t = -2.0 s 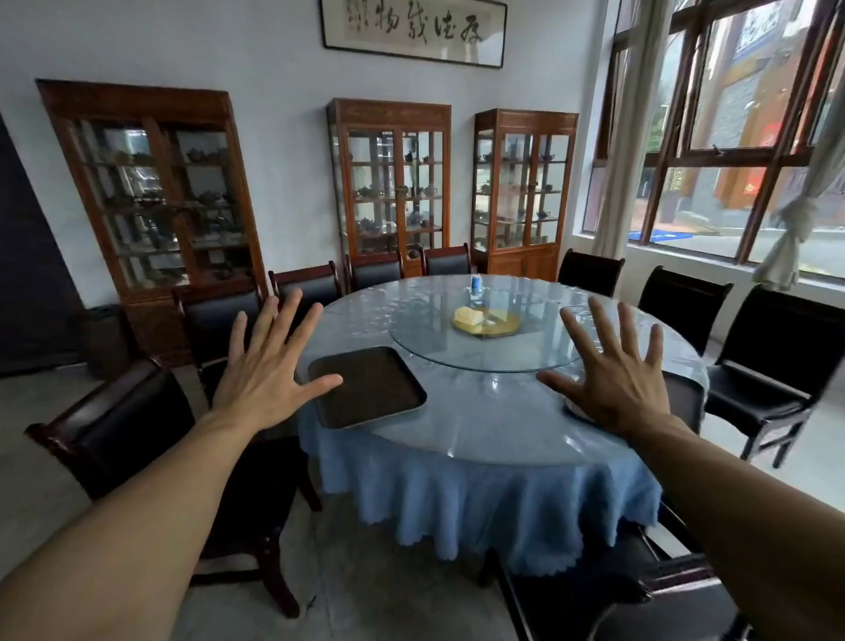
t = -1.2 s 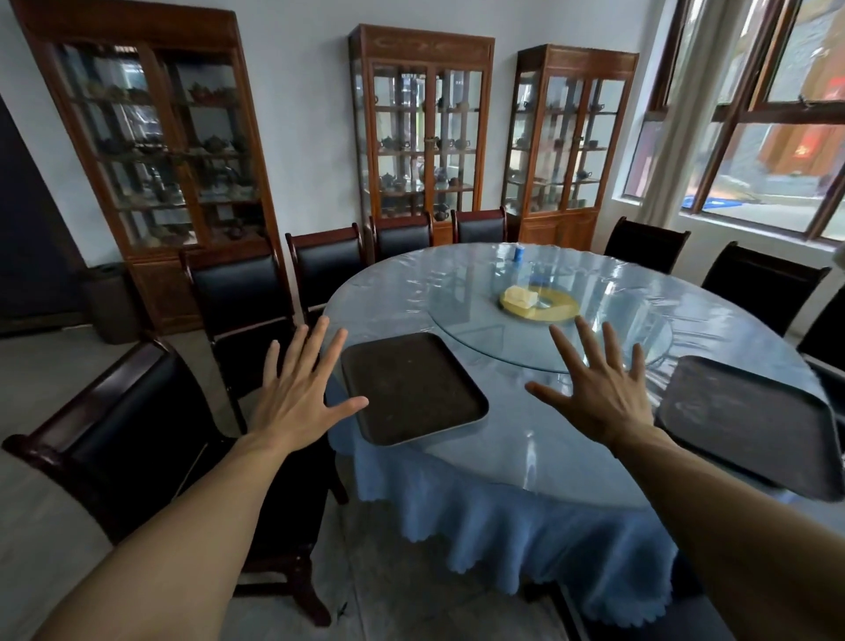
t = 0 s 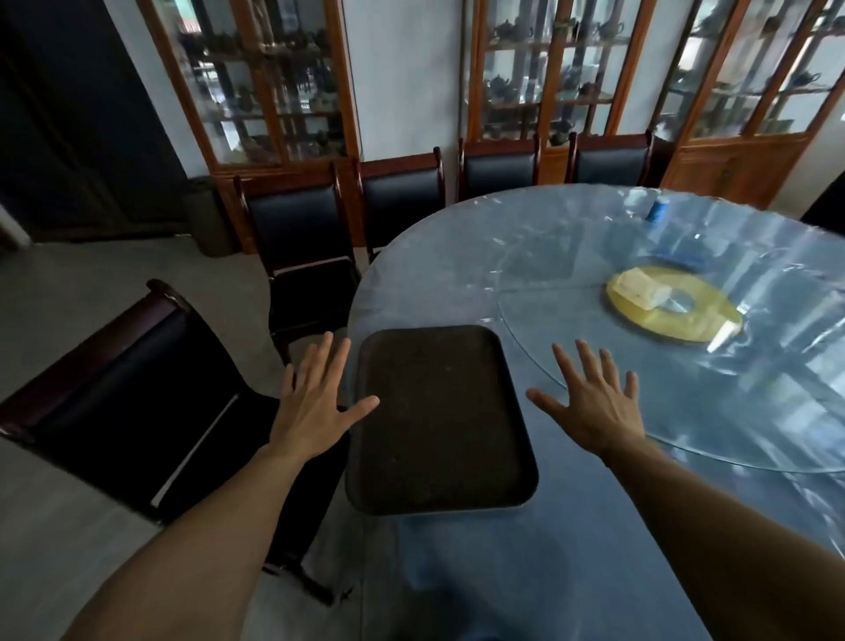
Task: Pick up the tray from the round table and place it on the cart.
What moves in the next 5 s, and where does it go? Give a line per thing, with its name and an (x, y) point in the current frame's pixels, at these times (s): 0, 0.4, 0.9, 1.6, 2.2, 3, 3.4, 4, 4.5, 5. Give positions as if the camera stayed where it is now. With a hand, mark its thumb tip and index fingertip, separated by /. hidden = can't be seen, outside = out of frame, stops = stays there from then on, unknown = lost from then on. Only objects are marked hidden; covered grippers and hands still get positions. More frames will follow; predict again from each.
dark brown serving tray: (440, 415) (440, 415) (440, 415) (440, 412) (433, 398) (476, 365) (556, 399) outside hidden hidden
left hand: (374, 397)/(336, 337) (376, 391)/(349, 349) (374, 377)/(353, 378) (364, 346)/(367, 384) (353, 325)/(363, 366) (409, 270)/(417, 312) (496, 275)/(501, 318) (698, 398)/(676, 470) outside unknown
right hand: (530, 390)/(558, 343) (507, 380)/(538, 345) (487, 385)/(520, 376) (485, 363)/(512, 380) (498, 339)/(499, 375) (585, 320)/(568, 354) (718, 376)/(673, 410) outside unknown

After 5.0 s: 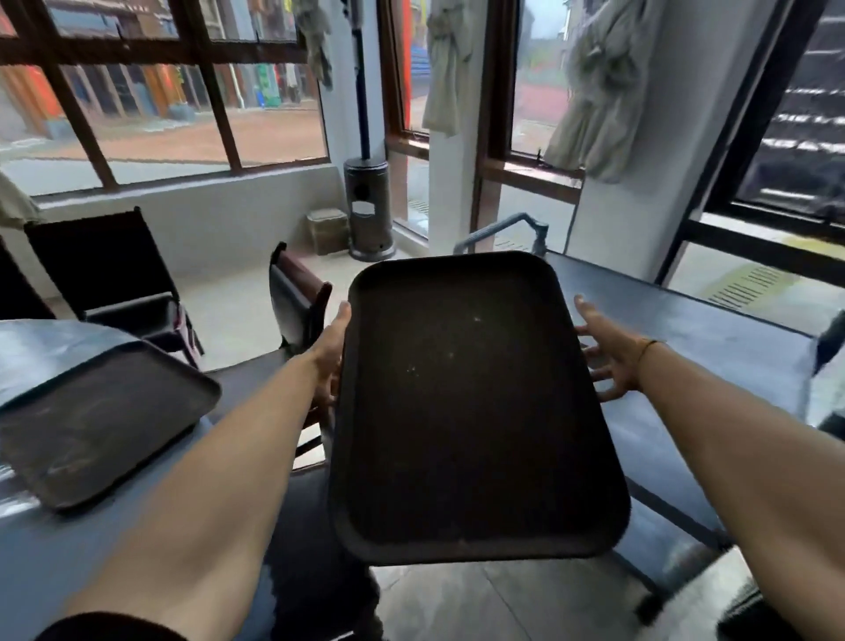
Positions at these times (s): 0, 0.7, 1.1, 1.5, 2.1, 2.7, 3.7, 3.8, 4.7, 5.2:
dark brown serving tray: (471, 394) (518, 328) (531, 309) (556, 282) (596, 258) (571, 261) (541, 300) (539, 302) stops
left hand: (348, 300)/(384, 352) (450, 246)/(457, 286) (472, 237)/(479, 272) (500, 220)/(506, 248) (544, 198)/(547, 224) (538, 208)/(535, 232) (517, 251)/(512, 269) (515, 253)/(511, 268) (518, 248)/(509, 259) (528, 235)/(518, 235)
right hand: (575, 293)/(556, 343) (624, 262)/(607, 310) (625, 255)/(613, 294) (641, 235)/(631, 270) (685, 218)/(668, 251) (650, 228)/(636, 258) (611, 275)/(593, 296) (610, 277)/(593, 297) (612, 277)/(623, 293) (619, 253)/(638, 255)

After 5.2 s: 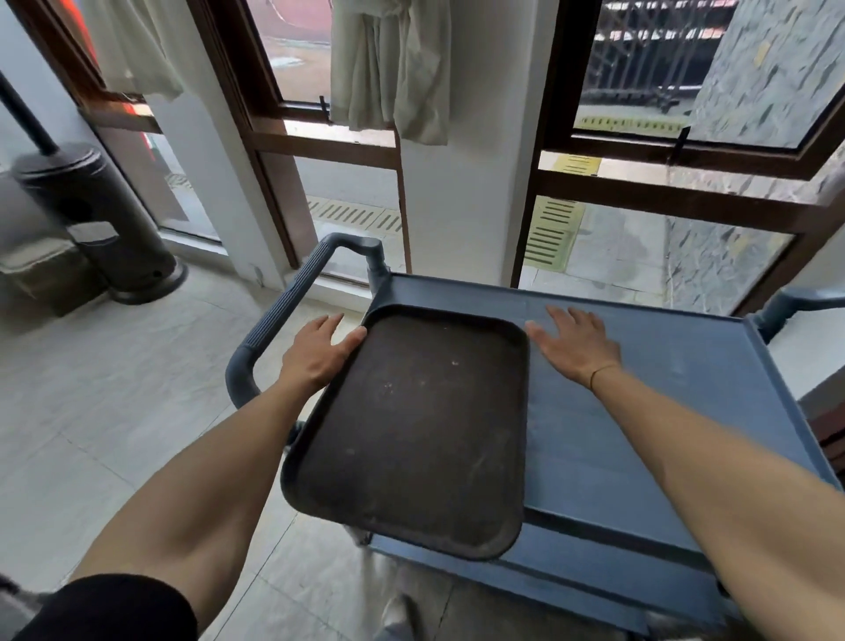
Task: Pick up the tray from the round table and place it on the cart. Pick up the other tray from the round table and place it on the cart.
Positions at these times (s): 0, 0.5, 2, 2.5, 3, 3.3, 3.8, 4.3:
left hand: (362, 326)/(341, 313) (253, 408)/(209, 382) unknown
right hand: (529, 322)/(550, 304) (449, 350)/(458, 321) outside outside outside outside outside outside

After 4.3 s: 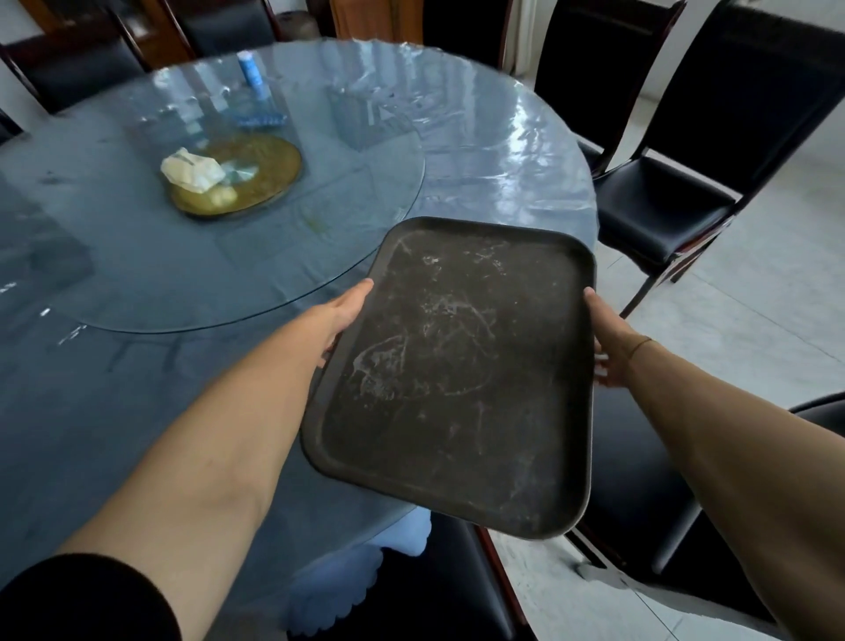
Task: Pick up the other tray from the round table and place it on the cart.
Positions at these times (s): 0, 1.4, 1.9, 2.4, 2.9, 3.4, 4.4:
dark serving tray with white scuffs: (462, 366) outside hidden hidden hidden hidden hidden
left hand: (371, 275)/(348, 311) (394, 258)/(388, 395) unknown

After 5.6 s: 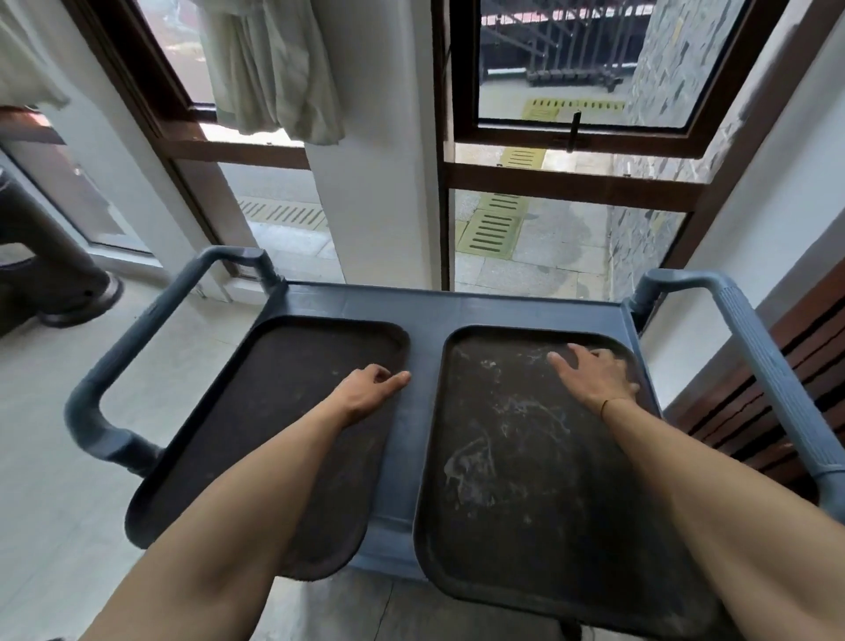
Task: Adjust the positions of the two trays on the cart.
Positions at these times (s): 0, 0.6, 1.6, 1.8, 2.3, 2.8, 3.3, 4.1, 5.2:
dark brown serving tray: (284, 430) (284, 430) (284, 430) (284, 430) (284, 430) (287, 386) (304, 367) (301, 372) (300, 387)
left hand: (402, 373)/(383, 378) (231, 434)/(225, 418) (189, 579)/(227, 488) (199, 566)/(229, 485) (196, 553)/(228, 479) (227, 485)/(251, 425) (250, 464)/(270, 415) (230, 499)/(262, 445) (235, 517)/(249, 455)
right hand: (546, 352)/(564, 343) (348, 380)/(373, 359) (207, 584)/(259, 500) (219, 572)/(258, 498) (227, 558)/(256, 491) (251, 489)/(280, 435) (271, 468)/(297, 420) (290, 512)/(288, 447) (266, 524)/(300, 461)

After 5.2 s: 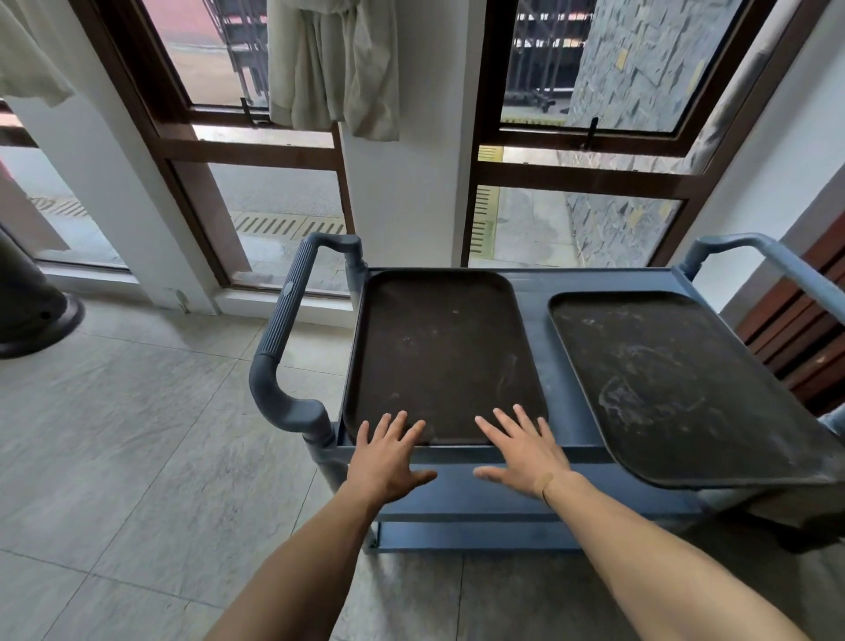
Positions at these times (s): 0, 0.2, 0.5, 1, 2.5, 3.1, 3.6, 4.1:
dark serving tray with white scuffs: (673, 383) (673, 383) (673, 383) (673, 383) (667, 353) (647, 342) stops
left hand: (438, 467)/(424, 415) (481, 468)/(460, 408) (573, 468)/(540, 405) (702, 484)/(650, 418) (686, 438)/(648, 387) (659, 426)/(635, 378) (684, 439)/(650, 388) (648, 461)/(656, 411)
right hand: (476, 466)/(482, 411) (504, 461)/(510, 401) (626, 461)/(615, 398) (770, 496)/(730, 424) (733, 438)/(707, 396) (704, 424)/(688, 384) (729, 448)/(694, 398) (736, 460)/(705, 411)

